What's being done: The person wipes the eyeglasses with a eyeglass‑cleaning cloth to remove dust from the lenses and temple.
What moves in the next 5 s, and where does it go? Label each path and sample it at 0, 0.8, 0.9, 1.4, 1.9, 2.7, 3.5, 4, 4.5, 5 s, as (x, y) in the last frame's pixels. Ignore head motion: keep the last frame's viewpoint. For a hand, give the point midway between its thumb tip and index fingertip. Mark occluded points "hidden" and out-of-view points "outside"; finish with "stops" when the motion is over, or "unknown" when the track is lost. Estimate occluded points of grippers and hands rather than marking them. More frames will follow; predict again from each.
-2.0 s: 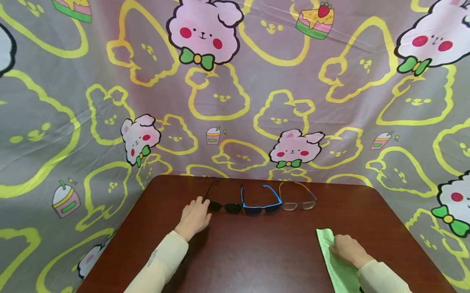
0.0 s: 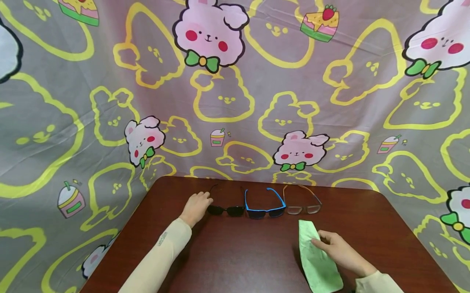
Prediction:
black sunglasses: (225, 209) (226, 208) (226, 208) (221, 203) (222, 193) (245, 205) (264, 215) (267, 215) (271, 214) (273, 215)
light green cleaning cloth: (318, 258) (319, 261) (319, 261) (318, 262) (316, 261) (316, 248) (297, 230) (292, 231) (287, 222) (280, 211)
left hand: (207, 206) (206, 205) (206, 204) (204, 201) (204, 189) (220, 204) (238, 213) (242, 214) (245, 213) (249, 214)
right hand: (317, 244) (317, 248) (318, 248) (318, 249) (312, 246) (309, 225) (294, 214) (289, 218) (285, 220) (281, 218)

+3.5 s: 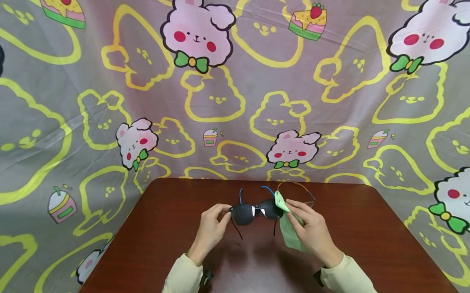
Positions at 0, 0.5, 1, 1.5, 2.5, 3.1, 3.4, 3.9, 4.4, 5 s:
black sunglasses: (257, 212) (260, 212) (264, 211) (266, 212) (267, 217) (268, 215) stops
light green cleaning cloth: (289, 225) (284, 227) (279, 218) (271, 208) (289, 233) (273, 211) (270, 209) (266, 211) (262, 215) (258, 216)
left hand: (231, 212) (235, 212) (238, 211) (242, 211) (241, 213) (244, 211) (246, 212) (245, 211) (244, 210) (247, 214)
right hand: (286, 210) (281, 214) (277, 216) (273, 215) (281, 216) (276, 216) (273, 216) (269, 220) (264, 226) (261, 227)

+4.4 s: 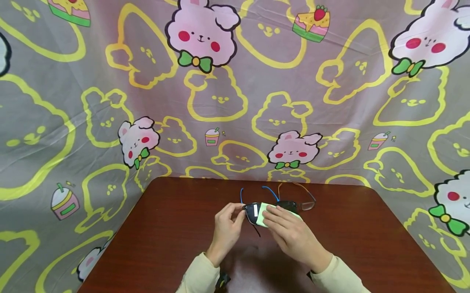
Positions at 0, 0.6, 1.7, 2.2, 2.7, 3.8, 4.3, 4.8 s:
light green cleaning cloth: (264, 215) (260, 215) (254, 221) (261, 221) (283, 240) (298, 239) (294, 240) (293, 234)
right hand: (266, 225) (263, 226) (258, 232) (264, 231) (277, 222) (295, 208) stops

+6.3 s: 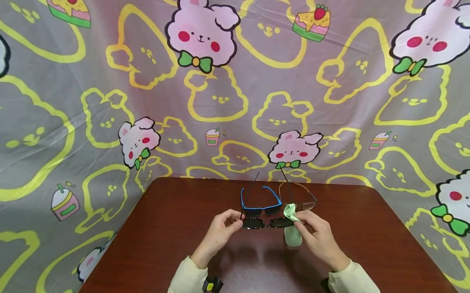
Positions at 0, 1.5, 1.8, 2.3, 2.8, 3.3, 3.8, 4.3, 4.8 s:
light green cleaning cloth: (292, 226) (292, 229) (292, 229) (295, 223) (296, 222) (299, 222) (306, 223) (310, 220) (314, 219)
left hand: (243, 221) (246, 215) (247, 217) (249, 220) (250, 222) (251, 224) (252, 227) (253, 229) (256, 231)
right hand: (295, 222) (296, 224) (297, 224) (298, 217) (298, 214) (302, 210) (309, 205) (315, 200) (319, 198)

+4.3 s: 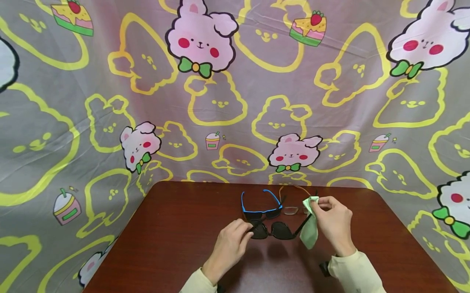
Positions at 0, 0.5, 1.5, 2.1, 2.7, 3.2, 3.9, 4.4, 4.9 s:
black sunglasses: (271, 229) (271, 228) (274, 231) (269, 219) (266, 217) (267, 217) (269, 215) stops
light green cleaning cloth: (310, 223) (313, 222) (327, 208) (312, 220) (298, 215) (292, 216) (286, 213) (283, 215) (281, 215)
left hand: (252, 232) (255, 233) (250, 229) (245, 223) (244, 223) (246, 223) stops
right hand: (315, 202) (318, 201) (336, 197) (318, 207) (299, 212) (291, 217) (287, 215) (287, 218) (283, 218)

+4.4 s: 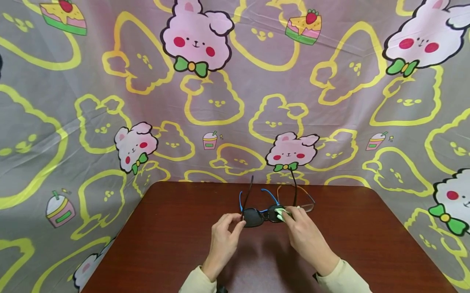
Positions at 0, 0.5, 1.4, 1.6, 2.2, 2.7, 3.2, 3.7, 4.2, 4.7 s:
light green cleaning cloth: (281, 214) (278, 214) (279, 213) (280, 212) (275, 214) (276, 216) (283, 212) (280, 212) (278, 215) (283, 237)
left hand: (244, 221) (244, 220) (251, 226) (251, 226) (251, 225) (246, 222) (249, 223) (254, 227) (250, 226) (248, 225)

